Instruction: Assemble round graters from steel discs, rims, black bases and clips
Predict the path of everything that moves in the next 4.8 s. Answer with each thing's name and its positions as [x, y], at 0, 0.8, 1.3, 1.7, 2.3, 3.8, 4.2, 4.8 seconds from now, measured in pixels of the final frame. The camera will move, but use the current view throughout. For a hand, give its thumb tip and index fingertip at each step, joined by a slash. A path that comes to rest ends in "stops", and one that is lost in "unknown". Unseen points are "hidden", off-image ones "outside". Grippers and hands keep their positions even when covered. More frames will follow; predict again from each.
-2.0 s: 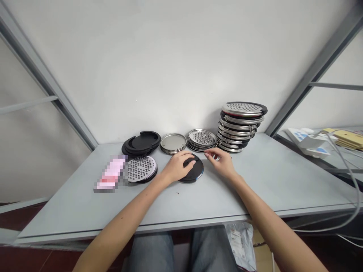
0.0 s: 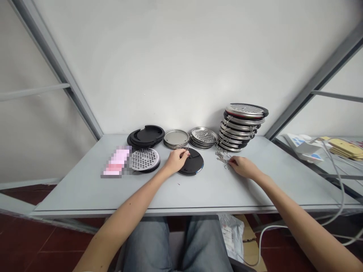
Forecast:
small metal hook: [227, 162] [224, 152] [188, 144] [188, 147] [190, 148] [188, 151] stops
left hand: [188, 152]/[190, 155] [187, 150]/[188, 154] [186, 148]/[187, 155] [186, 148]/[183, 157] [188, 152]/[189, 156] stops
right hand: [230, 162]/[230, 164] [225, 150]/[226, 153] [191, 144]/[188, 144] [189, 148]/[187, 147] [190, 147]/[190, 146] [190, 150]/[187, 149] stops

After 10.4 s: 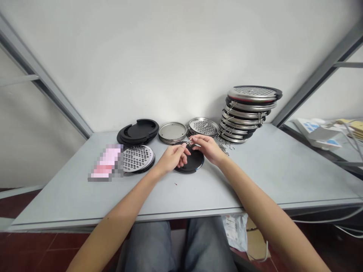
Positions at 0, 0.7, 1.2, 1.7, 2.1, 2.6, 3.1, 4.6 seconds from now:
small metal wire clip: [188, 143] [194, 142] [196, 138] [190, 143] [185, 148] [186, 147] stops
small metal hook: [191, 141] [196, 139] [198, 135] [191, 141] [187, 147] [188, 146] [187, 146] [189, 143]
left hand: [186, 143]/[188, 155] [187, 158]/[185, 150] [189, 178]/[185, 153] [183, 151]/[181, 146] [182, 149]/[184, 149] [184, 151]/[186, 143] [183, 148]/[185, 149] [197, 177]/[184, 155]
right hand: [193, 138]/[191, 140] [196, 137]/[194, 138] [195, 139]/[193, 135] [191, 142]/[187, 143] [188, 149]/[184, 149] [189, 144]/[188, 144] [188, 147]/[186, 145] [191, 144]/[187, 142]

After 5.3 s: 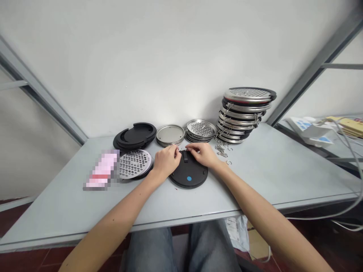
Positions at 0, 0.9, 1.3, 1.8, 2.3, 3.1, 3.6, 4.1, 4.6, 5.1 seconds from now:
left hand: [177, 151]/[178, 151] [187, 160]/[185, 148] [187, 161]/[185, 147] [187, 162]/[185, 149] [187, 162]/[185, 150] [189, 162]/[187, 151] [189, 162]/[188, 150] [189, 162]/[188, 150] [190, 162]/[189, 152] [191, 167]/[182, 144]

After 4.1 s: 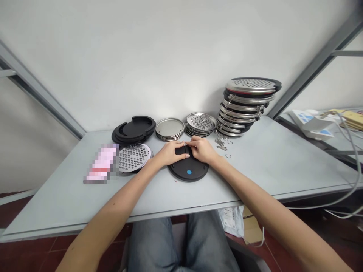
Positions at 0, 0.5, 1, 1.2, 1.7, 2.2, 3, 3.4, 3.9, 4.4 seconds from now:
left hand: [189, 156]/[188, 144] [189, 156]/[188, 146] [190, 160]/[182, 138] [183, 148]/[183, 139] [180, 146]/[181, 146] [180, 150]/[182, 147] [187, 158]/[184, 147] [187, 158]/[183, 148] [187, 157]/[182, 144] [187, 158]/[183, 148]

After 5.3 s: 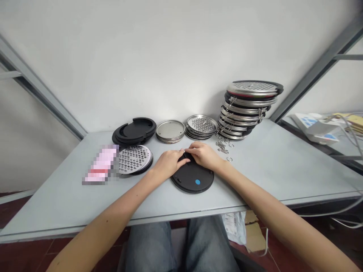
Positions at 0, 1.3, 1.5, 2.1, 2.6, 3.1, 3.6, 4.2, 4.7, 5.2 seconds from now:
left hand: [189, 160]/[186, 152] [190, 161]/[189, 149] [189, 160]/[186, 152] [191, 162]/[189, 150] [191, 161]/[188, 152] [190, 162]/[190, 155] [191, 162]/[189, 154] [192, 162]/[192, 152] [192, 162]/[193, 151] [198, 189]/[199, 163]
right hand: [190, 152]/[184, 153] [193, 150]/[187, 152] [192, 151]/[187, 151] [192, 151]/[188, 153] [192, 152]/[189, 153] [192, 151]/[189, 153] [192, 152]/[189, 154] [194, 152]/[189, 154] [194, 149]/[189, 150] [194, 149]/[191, 149]

